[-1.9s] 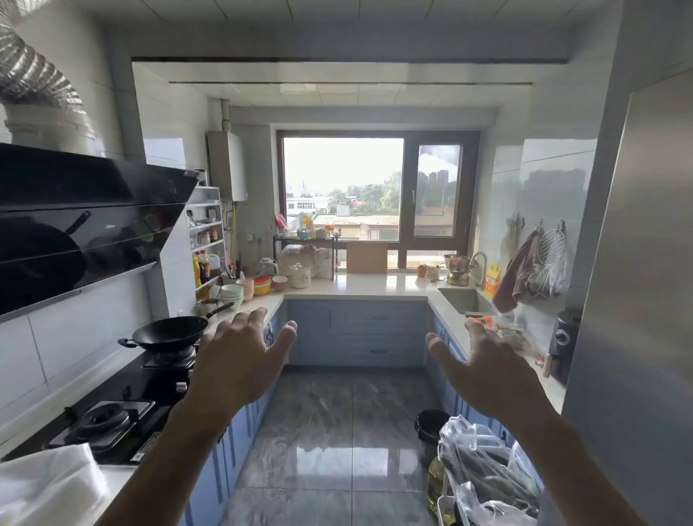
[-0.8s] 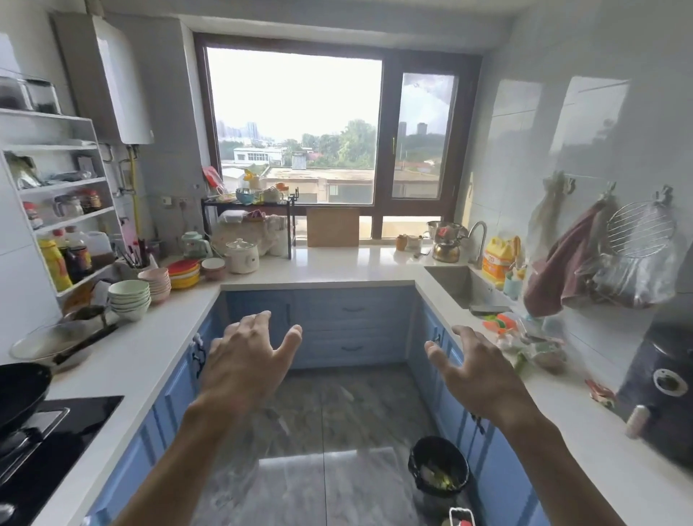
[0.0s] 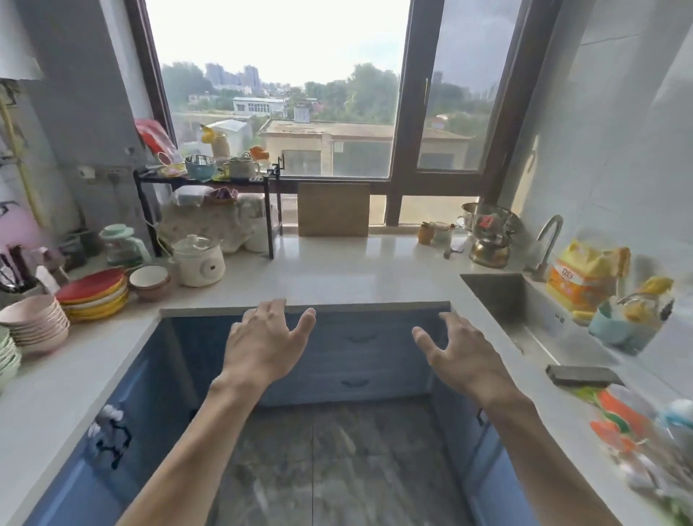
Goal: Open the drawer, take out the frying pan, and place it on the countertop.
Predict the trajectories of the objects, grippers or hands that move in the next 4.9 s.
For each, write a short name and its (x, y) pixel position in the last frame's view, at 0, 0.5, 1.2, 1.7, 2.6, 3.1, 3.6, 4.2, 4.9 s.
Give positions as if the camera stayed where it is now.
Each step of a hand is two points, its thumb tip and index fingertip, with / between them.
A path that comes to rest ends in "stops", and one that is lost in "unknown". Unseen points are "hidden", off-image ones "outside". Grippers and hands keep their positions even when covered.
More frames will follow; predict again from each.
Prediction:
wide blue drawer: (361, 338) (361, 338) (361, 338) (360, 351) (359, 385) (363, 405) (364, 418) (361, 428) (361, 428)
black frying pan: hidden hidden hidden hidden (345, 362) (345, 362) (345, 362) (345, 362) (354, 390)
left hand: (310, 304)/(285, 294) (350, 262)/(338, 278) (360, 333)/(354, 347) (357, 340)/(356, 348) (360, 365)/(359, 375) (366, 389)/(364, 397) (366, 395)/(365, 403) (359, 341)/(354, 342) (345, 341)/(332, 343)
right hand: (414, 324)/(440, 307) (390, 278)/(400, 281) (367, 331)/(372, 346) (367, 341)/(369, 344) (372, 363)/(375, 370) (376, 388)/(378, 396) (379, 392)/(380, 400) (383, 341)/(384, 347) (378, 351)/(388, 356)

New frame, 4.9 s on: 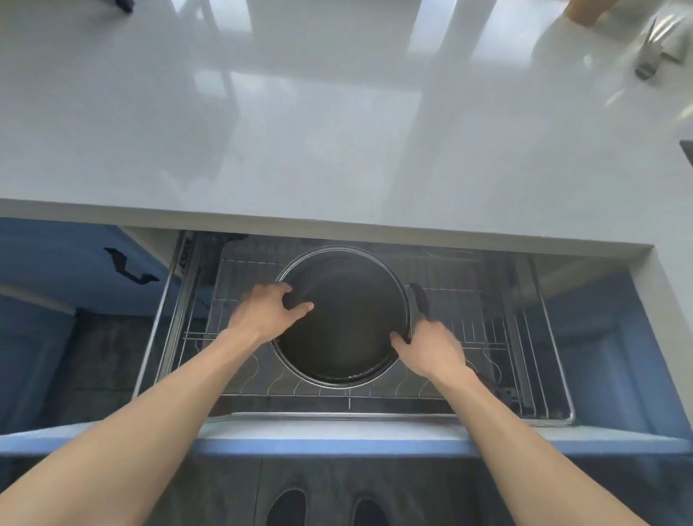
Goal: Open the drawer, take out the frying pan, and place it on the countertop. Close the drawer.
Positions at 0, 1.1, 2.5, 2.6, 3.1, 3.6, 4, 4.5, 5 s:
wide blue drawer: (349, 439) (349, 439) (349, 439) (349, 439) (349, 439) (349, 439) (349, 439) (349, 439) (356, 401)
black frying pan: (341, 318) (351, 316) (367, 154) (364, 157) (362, 140) stops
left hand: (316, 299)/(289, 285) (288, 292)/(291, 285) (288, 116)/(287, 99) (286, 124)/(288, 106) (285, 112)/(239, 80) (219, 361)/(101, 185) outside/(206, 457) (334, 481)/(313, 486) (348, 424)/(331, 434)
right hand: (393, 330)/(415, 335) (440, 332)/(465, 360) (455, 136)/(463, 153) (451, 144)/(459, 159) (476, 110)/(499, 100) (692, 315)/outside outside/(493, 448) (365, 464)/(373, 497) (365, 423)/(375, 447)

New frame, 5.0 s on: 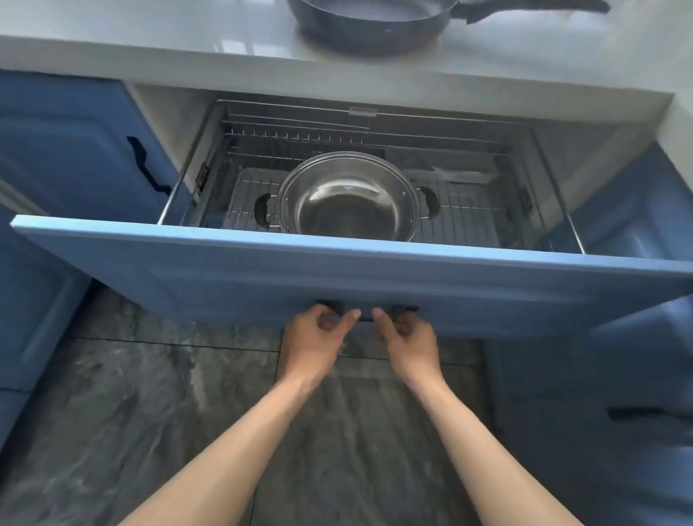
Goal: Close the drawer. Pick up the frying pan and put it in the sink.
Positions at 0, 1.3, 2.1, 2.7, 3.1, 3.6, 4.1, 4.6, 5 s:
wide blue drawer: (366, 284) (368, 203) (370, 178) (370, 178) (370, 178) (370, 178) hidden hidden hidden
black frying pan: (370, 16) (370, 16) (370, 16) (370, 16) (370, 19) outside outside outside outside
left hand: (357, 307)/(340, 324) (365, 178)/(351, 199) (353, 105)/(344, 139) outside (291, 10)/(293, 25) outside outside outside outside/(688, 143)
right hand: (375, 309)/(386, 332) (377, 187)/(380, 205) (404, 141)/(412, 160) outside (443, 11)/(469, 33) outside outside outside outside

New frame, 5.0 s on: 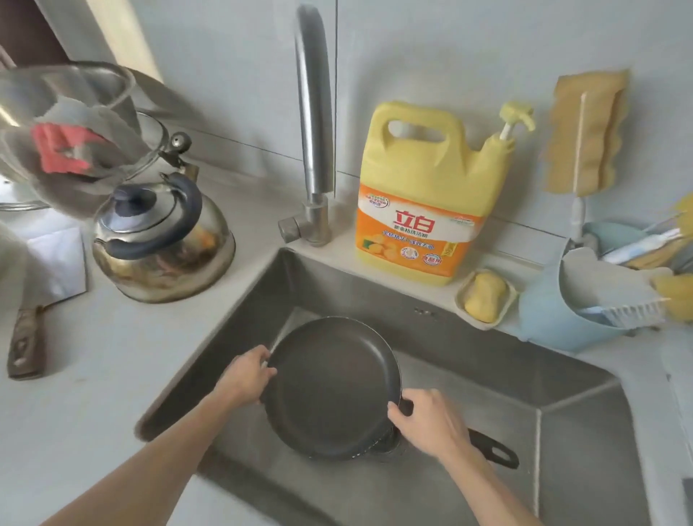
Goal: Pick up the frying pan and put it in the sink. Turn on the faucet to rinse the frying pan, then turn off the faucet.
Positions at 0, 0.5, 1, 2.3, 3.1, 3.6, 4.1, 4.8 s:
black frying pan: (331, 387) (334, 400) (335, 400) (334, 399) (341, 411) (357, 401) (373, 371) (336, 381)
left hand: (273, 366)/(269, 361) (279, 376)/(277, 374) (305, 218)/(290, 232) (287, 228)/(287, 238) (288, 378)/(275, 351) (282, 405)/(299, 380) (298, 375)/(298, 360) (265, 405)/(267, 379)
right hand: (391, 400)/(411, 415) (386, 414)/(406, 433) (383, 414)/(403, 433) (385, 412)/(407, 430) (402, 420)/(425, 434) (429, 411)/(456, 419) (445, 392)/(459, 400) (411, 388)/(425, 386)

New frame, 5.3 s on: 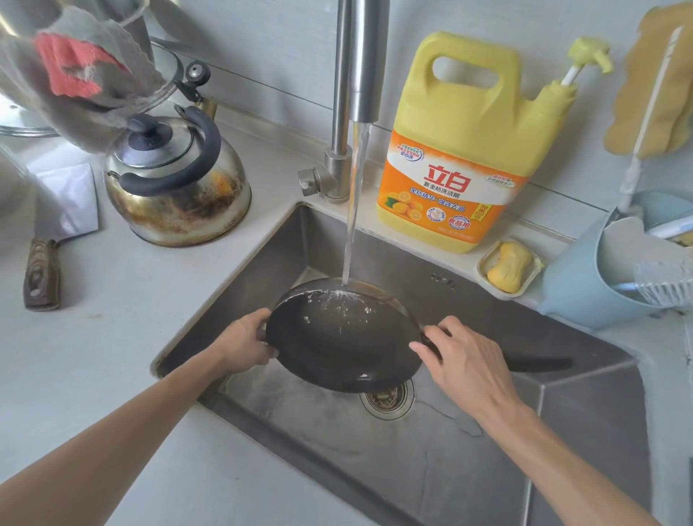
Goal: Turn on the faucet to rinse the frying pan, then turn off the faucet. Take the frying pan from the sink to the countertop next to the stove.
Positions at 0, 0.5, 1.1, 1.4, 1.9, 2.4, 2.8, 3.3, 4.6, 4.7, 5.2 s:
black frying pan: (343, 335) (346, 373) (347, 375) (346, 379) (347, 381) (345, 379) (354, 373) (369, 317) (368, 322) (369, 324) (563, 382)
left hand: (272, 356)/(281, 329) (280, 335)/(291, 336) (284, 341)/(297, 345) (291, 346)/(300, 345) (313, 184)/(297, 201) (320, 184)/(302, 190) (295, 365)/(281, 360) (296, 323)/(309, 310) (289, 295)/(300, 286) (286, 294)/(294, 278) (312, 289)/(354, 214)
right hand: (417, 345)/(435, 348) (418, 379)/(446, 397) (412, 384)/(433, 403) (404, 392)/(425, 414) (401, 395)/(426, 415) (402, 395)/(419, 417) (417, 391)/(436, 406) (440, 353)/(452, 359) (449, 347)/(482, 371) (459, 347)/(498, 371) outside

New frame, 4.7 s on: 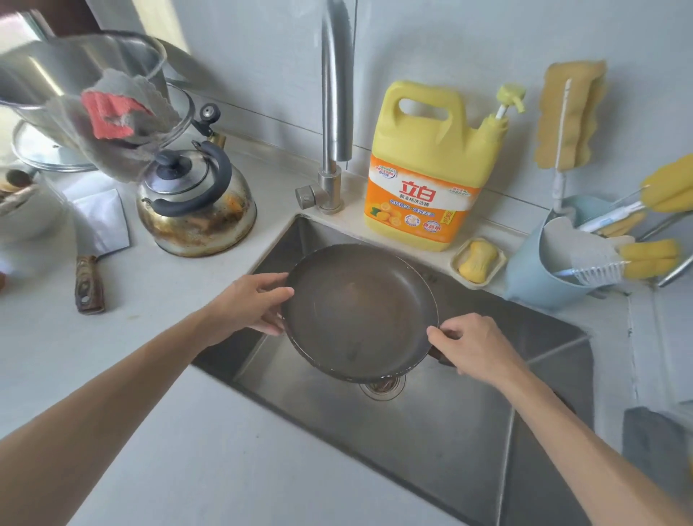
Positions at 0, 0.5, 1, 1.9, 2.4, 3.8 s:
black frying pan: (360, 313) (459, 324) hidden hidden hidden hidden
left hand: (290, 292)/(296, 279) (307, 277)/(332, 227) outside unknown
right hand: (434, 329)/(466, 347) (648, 351)/outside unknown

